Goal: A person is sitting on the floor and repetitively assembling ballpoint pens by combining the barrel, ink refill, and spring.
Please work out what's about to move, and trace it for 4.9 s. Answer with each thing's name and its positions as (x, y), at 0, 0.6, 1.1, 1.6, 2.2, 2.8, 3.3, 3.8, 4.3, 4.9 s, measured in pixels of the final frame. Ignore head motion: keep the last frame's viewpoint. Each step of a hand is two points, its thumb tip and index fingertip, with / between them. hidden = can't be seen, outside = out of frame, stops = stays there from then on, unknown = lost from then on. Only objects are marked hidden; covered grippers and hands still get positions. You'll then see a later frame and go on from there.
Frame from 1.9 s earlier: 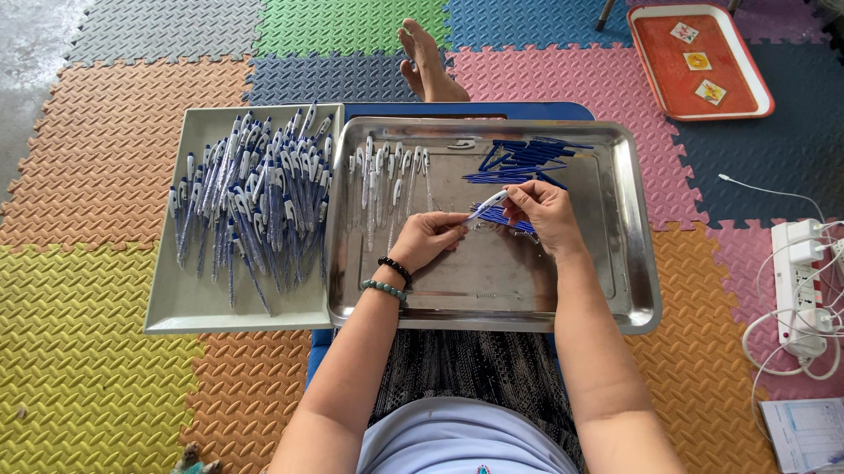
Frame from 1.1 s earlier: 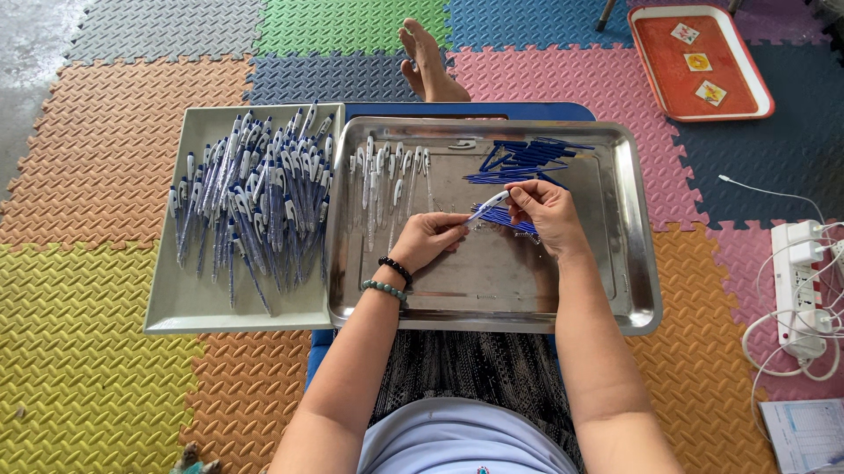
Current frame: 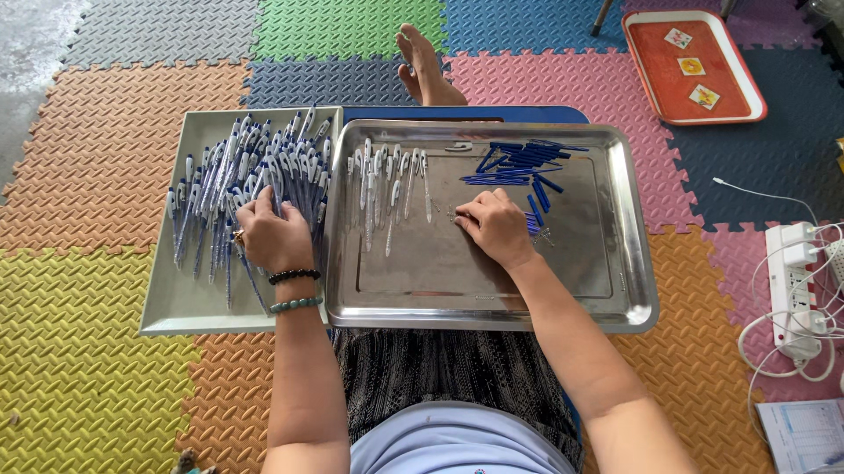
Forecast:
clear pen barrel with white clip: (426, 180) (424, 181) (452, 184) (477, 211) (476, 211) (470, 202) (459, 196) (466, 201) (475, 212) (477, 213)
thin blue ink refill: hidden hidden hidden hidden hidden hidden (494, 217) (502, 202) (535, 182) (502, 195)
left hand: (285, 206)/(270, 190) (438, 206)/(427, 198) (446, 213)/(446, 203) (460, 232)/(465, 218) (461, 233)/(466, 219) (456, 228)/(461, 212) (454, 225)/(450, 207) (457, 230)/(455, 213) (460, 234)/(462, 220) (463, 234)/(465, 223)
right hand: (460, 218)/(459, 211) (469, 210)/(474, 201) (517, 172)/(515, 183) (524, 171)/(524, 183) (506, 182)/(507, 186) (500, 200)/(505, 199) (482, 216)/(487, 214) (504, 189)/(511, 179) (564, 170)/(570, 155) (511, 184)/(524, 170)

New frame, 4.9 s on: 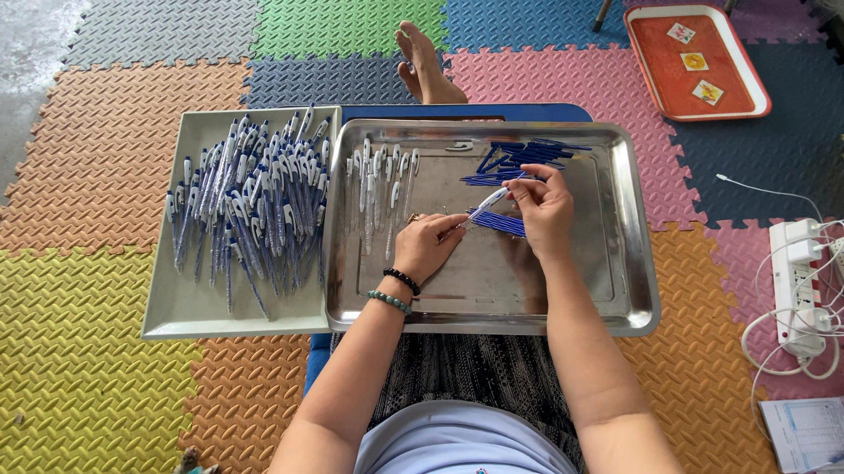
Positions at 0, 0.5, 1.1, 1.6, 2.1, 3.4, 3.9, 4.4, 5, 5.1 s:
clear pen barrel with white clip: (477, 211) (463, 200) (460, 199) (475, 211) (476, 214) (478, 214) (478, 214) (478, 214) (461, 199) (460, 198)
thin blue ink refill: (502, 192) (462, 206) (459, 207) hidden hidden hidden hidden hidden hidden hidden
blue pen plunger: hidden (528, 209) (530, 195) (515, 187) (520, 186) (514, 187) (511, 188) (506, 193) (477, 167) (475, 164)
right hand: (512, 181)/(525, 167) (537, 180)/(539, 181) (517, 190)/(517, 191) (525, 174)/(517, 182) (534, 170)/(525, 181) (522, 176)/(518, 172) (521, 177)/(509, 179) (506, 184)/(502, 194) (501, 187)/(503, 188) (488, 199)/(493, 194)

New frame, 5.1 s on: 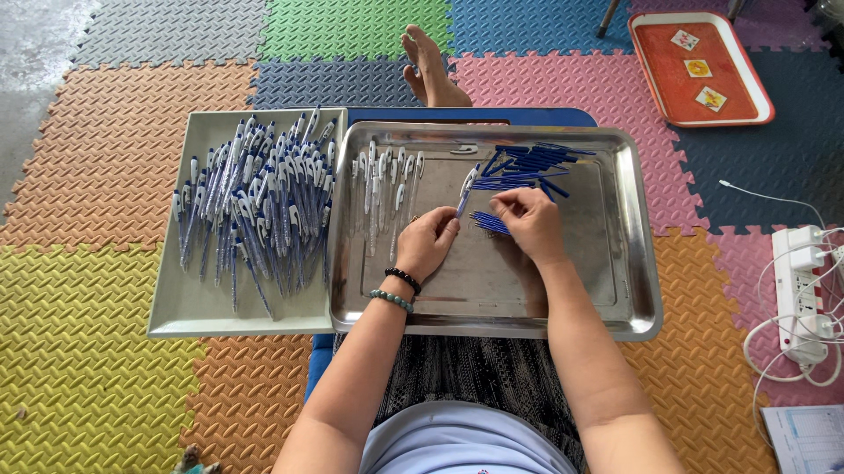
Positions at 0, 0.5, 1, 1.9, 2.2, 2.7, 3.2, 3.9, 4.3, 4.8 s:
clear pen barrel with white clip: (463, 199) (350, 186) (278, 203) hidden hidden hidden hidden hidden hidden hidden
clear pen barrel with white clip: (396, 219) (396, 219) (396, 219) (402, 210) (455, 195) (457, 204) (476, 216) (473, 213) (457, 205) (457, 205)
left hand: (454, 222)/(458, 212) (358, 191)/(352, 176) (299, 203)/(285, 189) (409, 221)/(406, 204) (462, 217)/(460, 204) (464, 225)/(458, 209) (471, 233)/(471, 218) (469, 228)/(469, 213) (458, 221)/(456, 206) (462, 221)/(457, 206)
right hand: (491, 201)/(496, 196) (463, 218)/(461, 214) (455, 220)/(453, 216) (490, 190)/(492, 180) (477, 200)/(480, 195) (491, 189)/(498, 177) (514, 177)/(523, 172) (499, 189)/(503, 160) (488, 224)/(493, 219) (473, 220)/(478, 217)

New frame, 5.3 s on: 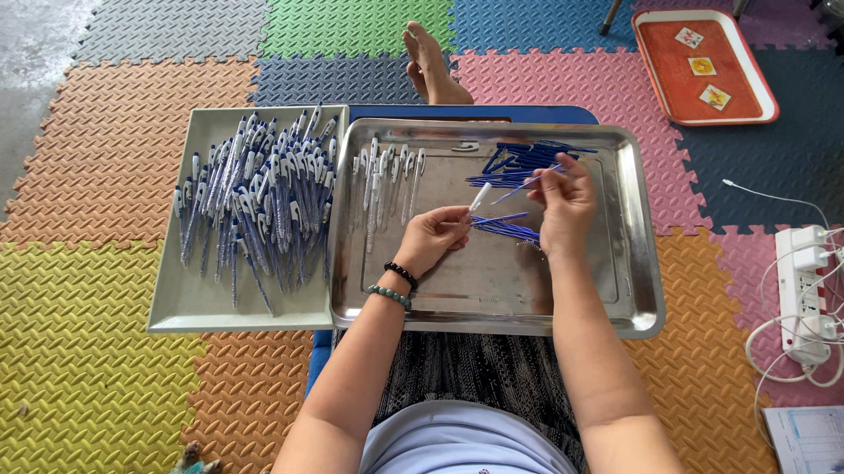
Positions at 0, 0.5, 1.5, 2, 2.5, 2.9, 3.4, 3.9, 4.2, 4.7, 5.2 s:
clear pen barrel with white clip: (470, 212) (477, 217) (447, 199) (440, 198) (451, 200) (456, 203) (466, 213) stops
thin blue ink refill: (526, 184) (533, 183) (446, 210) (439, 208) hidden hidden hidden hidden hidden hidden hidden
blue pen plunger: hidden hidden hidden hidden (560, 192) (532, 190) (506, 178) (506, 184) (505, 185) (503, 185) (500, 190)
left hand: (470, 227)/(469, 212) (474, 233)/(476, 216) (446, 206)/(453, 198) (441, 204)/(447, 197) (449, 210)/(455, 200) (452, 213)/(459, 204) (463, 223)/(465, 212) stops
right hand: (548, 171)/(561, 156) (561, 166)/(574, 155) (513, 181)/(511, 173) (501, 181)/(503, 171) (559, 186)/(564, 187) (528, 196)/(534, 192) (516, 169)/(523, 160) (514, 170)/(522, 165) (509, 171)/(517, 169) (510, 174)/(511, 170) (500, 181)/(506, 177)

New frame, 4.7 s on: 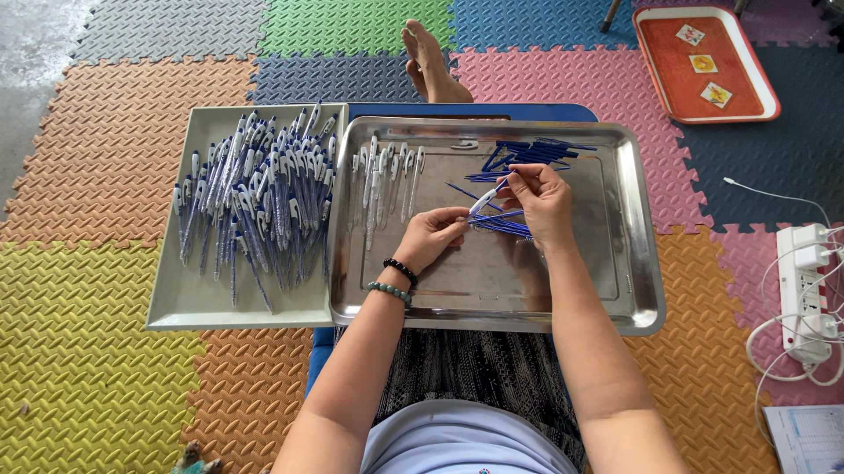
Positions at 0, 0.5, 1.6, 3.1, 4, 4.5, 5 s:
clear pen barrel with white clip: (471, 212) (471, 212) (470, 212) (279, 194) hidden hidden hidden
clear pen barrel with white clip: (417, 176) (417, 176) (417, 176) (417, 176) (434, 174) (480, 196) (483, 200)
left hand: (468, 225)/(469, 212) (468, 225)/(469, 211) (467, 223)/(469, 211) (293, 193)/(279, 178) (429, 196)/(429, 188) (465, 221)/(470, 199) (466, 225)/(473, 203)
right hand: (510, 172)/(512, 168) (501, 179)/(507, 175) (499, 186)/(497, 185) (463, 223)/(466, 217) (489, 184)/(480, 178) (523, 165)/(529, 160) (515, 167)/(522, 163)

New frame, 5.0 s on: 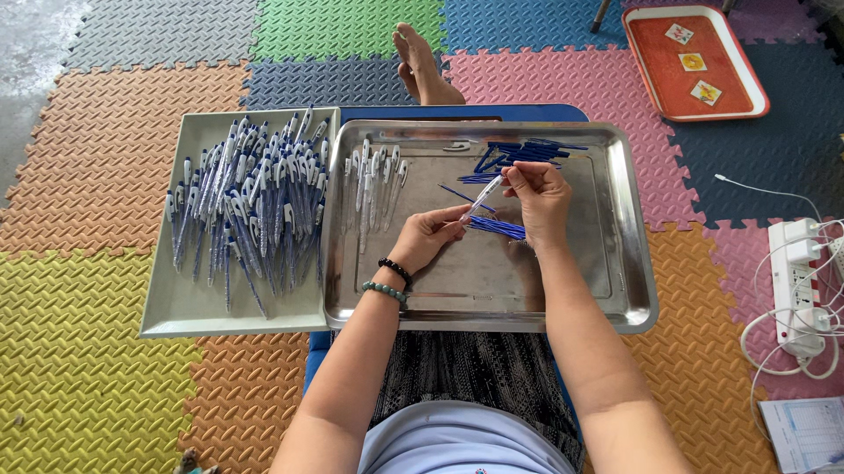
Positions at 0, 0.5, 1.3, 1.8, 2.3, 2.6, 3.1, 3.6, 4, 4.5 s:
clear pen barrel with white clip: (477, 201) (477, 201) (477, 202) (472, 198) (456, 191) (467, 195) (477, 214) (477, 214) (475, 210) (457, 196)
thin blue ink refill: (467, 198) (467, 198) (467, 198) (467, 198) (473, 189) (499, 175) (540, 177) (539, 177) (490, 197) (456, 202)
left hand: (461, 226)/(468, 205) (462, 226)/(467, 205) (462, 227)/(466, 205) (463, 224)/(463, 201) (458, 220)/(452, 194) (462, 224)/(460, 204) (467, 232)/(470, 214) (466, 233)/(470, 215) (466, 231)/(469, 213) (451, 223)/(455, 205)
right hand: (509, 168)/(515, 163) (502, 173)/(505, 171) (506, 172)/(502, 169) (495, 183)/(496, 179) (490, 198)/(490, 194) (530, 166)/(529, 165) (585, 158)/(580, 152) (584, 158)/(579, 152) (504, 177)/(503, 173) (528, 202)/(539, 199)

